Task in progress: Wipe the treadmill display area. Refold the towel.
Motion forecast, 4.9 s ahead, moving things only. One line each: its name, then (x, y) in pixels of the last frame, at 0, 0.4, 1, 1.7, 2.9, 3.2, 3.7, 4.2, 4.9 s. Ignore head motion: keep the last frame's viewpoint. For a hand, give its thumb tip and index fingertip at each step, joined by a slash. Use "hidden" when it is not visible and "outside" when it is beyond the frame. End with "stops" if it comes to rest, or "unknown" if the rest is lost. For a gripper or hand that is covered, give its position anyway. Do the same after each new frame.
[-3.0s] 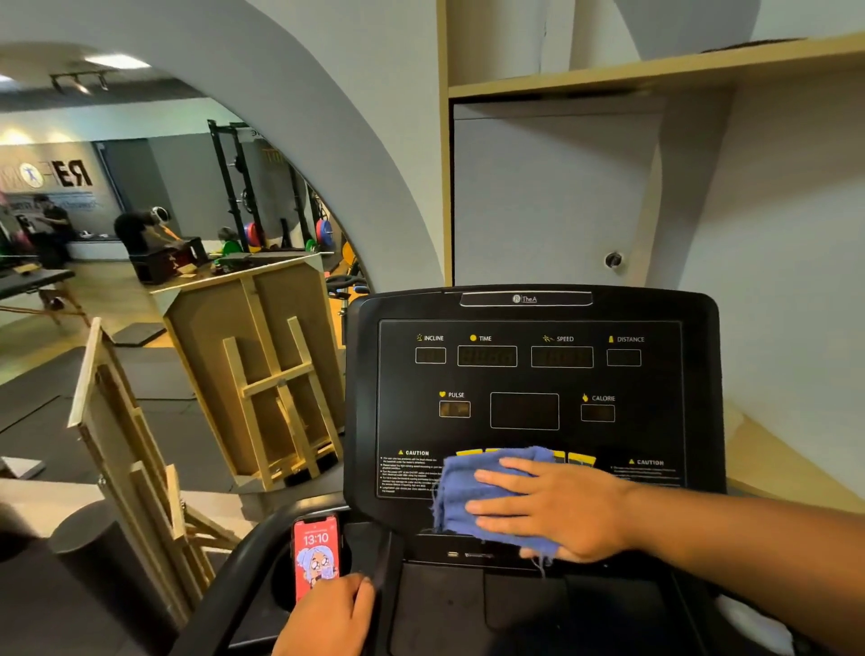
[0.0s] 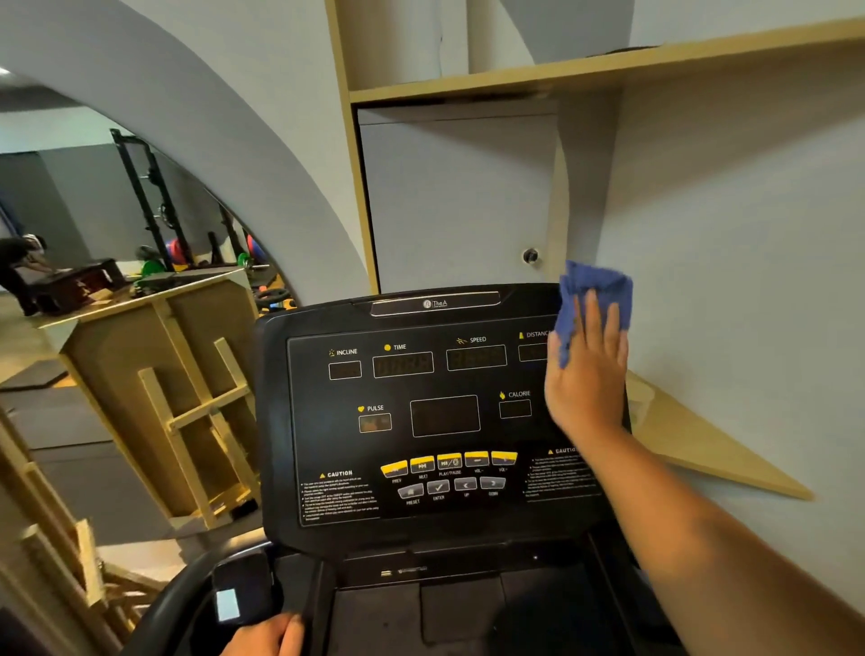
blue towel: (595, 308) (568, 341) (534, 504) (397, 518) (560, 366) (569, 485) (541, 615) outside outside
right hand: (556, 330)/(582, 291) (563, 393)/(563, 333) (542, 553)/(507, 507) (409, 555)/(378, 524) (542, 407)/(548, 359) (562, 532)/(549, 477) (573, 578)/(548, 573) (590, 643)/(542, 593) outside/(503, 643)

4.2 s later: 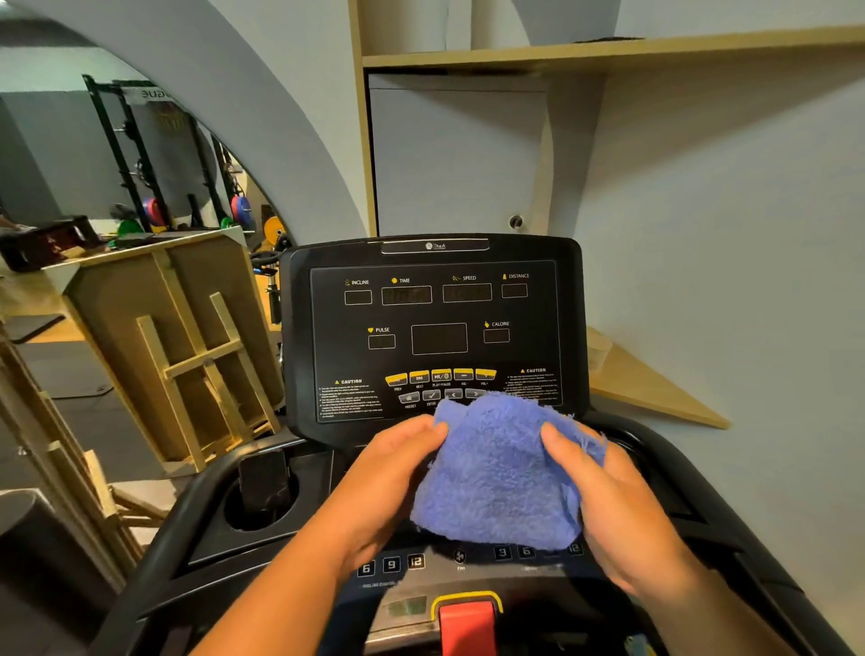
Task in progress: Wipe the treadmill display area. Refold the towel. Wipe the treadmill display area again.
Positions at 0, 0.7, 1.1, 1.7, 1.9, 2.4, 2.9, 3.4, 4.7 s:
blue towel: (503, 471) (452, 455) (437, 487) (484, 510) (482, 508) (476, 516) (515, 446) (548, 428) (440, 315)
left hand: (442, 425)/(465, 444) (437, 358)/(428, 403) (400, 345)/(388, 393) (443, 481)/(436, 428) (449, 526)/(461, 461) (448, 488)/(440, 488) (489, 361)/(480, 373) (363, 446)/(362, 455) (313, 486)/(314, 514)
right hand: (539, 432)/(511, 411) (467, 547)/(484, 436) (472, 475)/(457, 467) (533, 497)/(526, 456) (518, 528)/(518, 478) (529, 495)/(512, 500) (593, 380)/(486, 400) (556, 410)/(539, 409) (419, 359)/(415, 307)

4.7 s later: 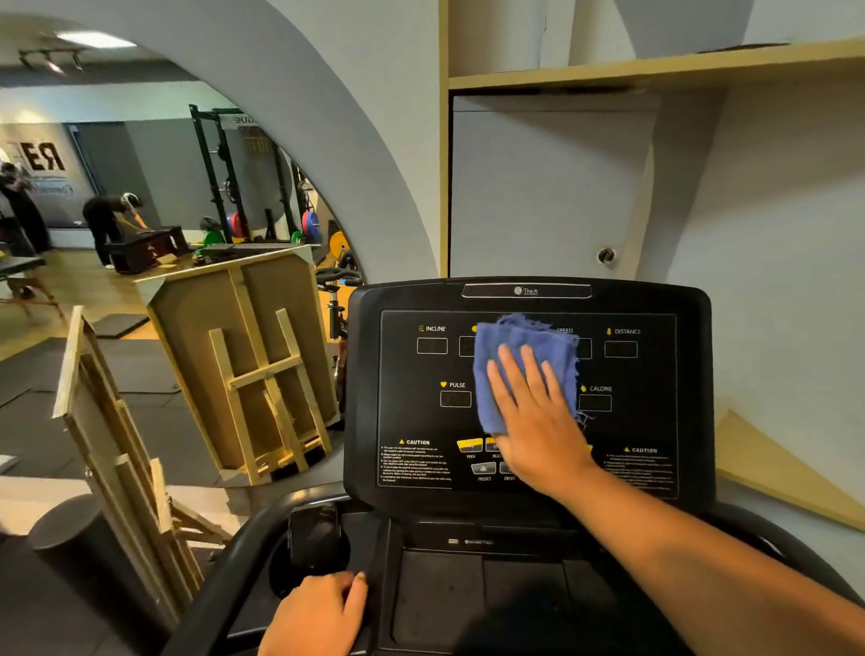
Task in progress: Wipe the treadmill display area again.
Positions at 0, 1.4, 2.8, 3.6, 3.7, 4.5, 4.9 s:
blue towel: (526, 372) (445, 307) (471, 480) (525, 404) (571, 429) (640, 406) (574, 485)
left hand: (367, 564)/(366, 599) (365, 565)/(354, 610) (355, 574)/(343, 618) (355, 571)/(347, 613) (357, 569)/(350, 609) (359, 573)/(358, 616) (356, 574)/(345, 620)
right hand: (497, 421)/(496, 361) (410, 351)/(421, 294) (490, 527)/(456, 493) (519, 456)/(499, 401) (546, 483)/(535, 425) (607, 452)/(607, 394) (572, 540)/(540, 487)

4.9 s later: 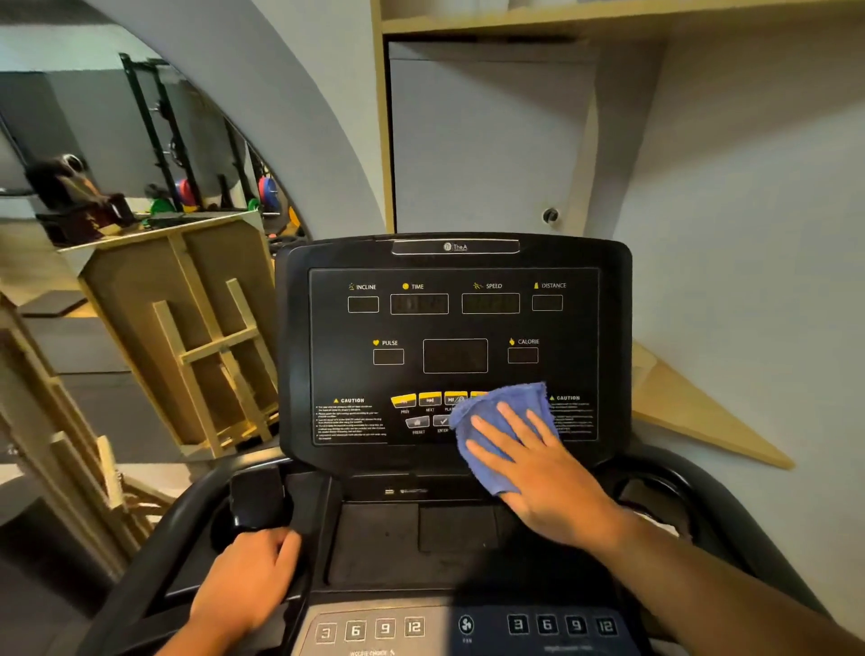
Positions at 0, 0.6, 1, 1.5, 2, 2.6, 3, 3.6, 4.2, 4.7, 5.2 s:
blue towel: (503, 433) (366, 432) (467, 439) (331, 444) (570, 400) (591, 412) (605, 312) (587, 360) (393, 439) (480, 447) (430, 404)
left hand: (293, 527)/(283, 569) (290, 529)/(282, 570) (288, 528)/(281, 570) (287, 530)/(278, 571) (287, 530)/(281, 572) (293, 525)/(304, 553) (289, 521)/(291, 546) (295, 521)/(301, 552) (289, 529)/(280, 572) (292, 526)/(287, 570) (290, 527)/(279, 573)
right hand: (499, 483)/(471, 436) (379, 481)/(353, 456) (482, 482)/(445, 453) (347, 493)/(320, 464) (577, 449)/(542, 402) (564, 460)/(565, 397) (573, 349)/(588, 302) (557, 403)/(566, 347) (396, 485)/(373, 463) (494, 496)/(453, 460) (433, 453)/(406, 410)

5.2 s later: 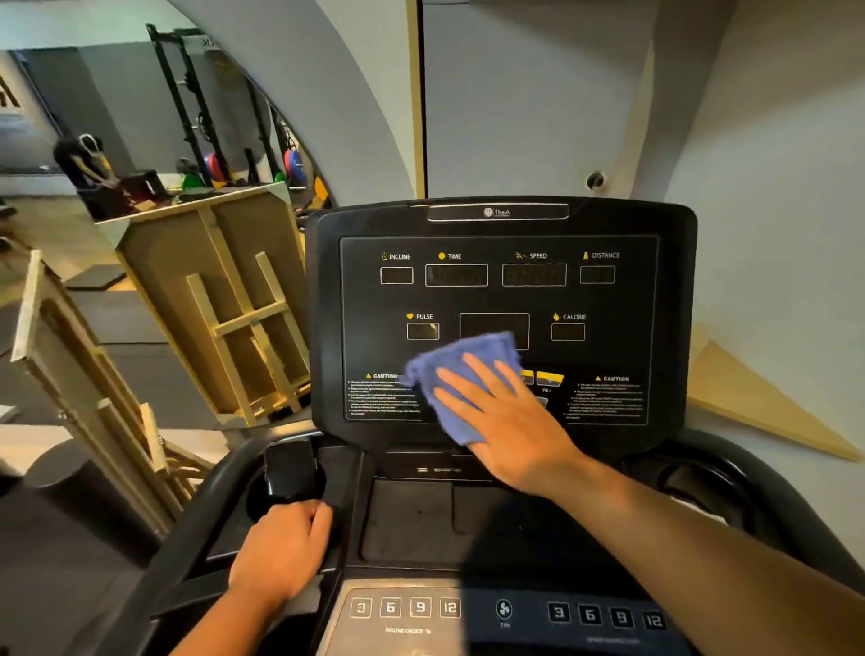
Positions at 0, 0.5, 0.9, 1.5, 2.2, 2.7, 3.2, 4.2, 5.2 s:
blue towel: (466, 381) (444, 306) (371, 304) (441, 281) (436, 268) (505, 334) (510, 349) (622, 410) outside
left hand: (324, 500)/(314, 545) (323, 500)/(313, 544) (328, 496)/(319, 527) (330, 490)/(327, 515) (323, 490)/(326, 527) (328, 492)/(331, 516) (331, 488)/(332, 519) (318, 502)/(317, 541) outside
right hand: (469, 433)/(442, 387) (427, 359)/(414, 303) (367, 353)/(346, 302) (425, 328)/(415, 271) (383, 309)/(408, 251) (508, 379)/(478, 334) (446, 369)/(490, 321) (625, 464)/(589, 411) (804, 647)/outside

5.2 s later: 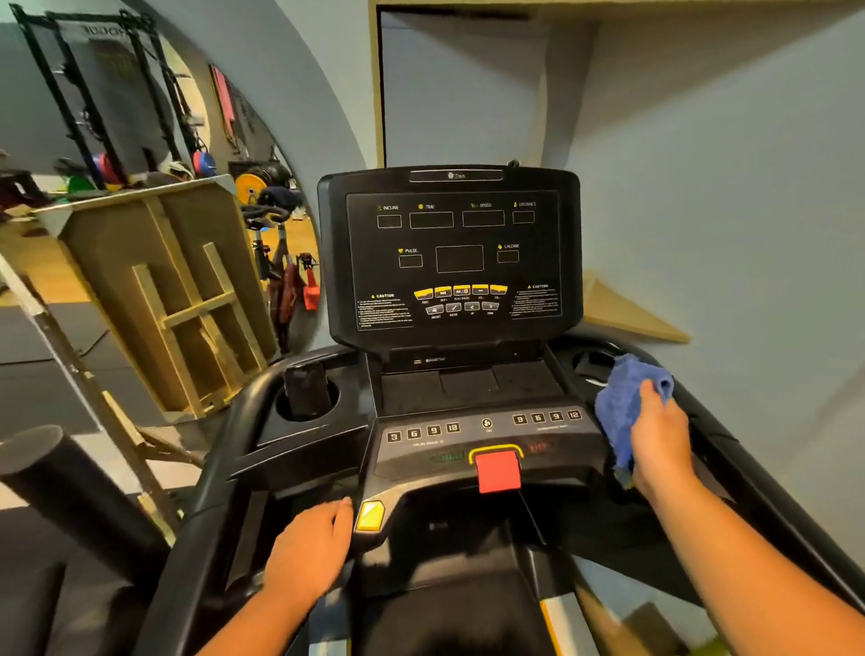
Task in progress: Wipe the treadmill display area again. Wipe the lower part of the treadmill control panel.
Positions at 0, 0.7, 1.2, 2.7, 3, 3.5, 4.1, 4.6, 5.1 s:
blue towel: (629, 410) (583, 420) (557, 423) (587, 432) (550, 438) (532, 429) (497, 429) (515, 450) (471, 435)
left hand: (343, 497)/(347, 525) (340, 498)/(341, 539) stops
right hand: (642, 384)/(628, 400) (578, 454)/(583, 416) (522, 455)/(526, 421) (576, 472)/(567, 433) (548, 484)/(527, 444) (517, 467)/(506, 427) (475, 462)/(466, 425) (492, 498)/(489, 456) (457, 476)/(442, 444)

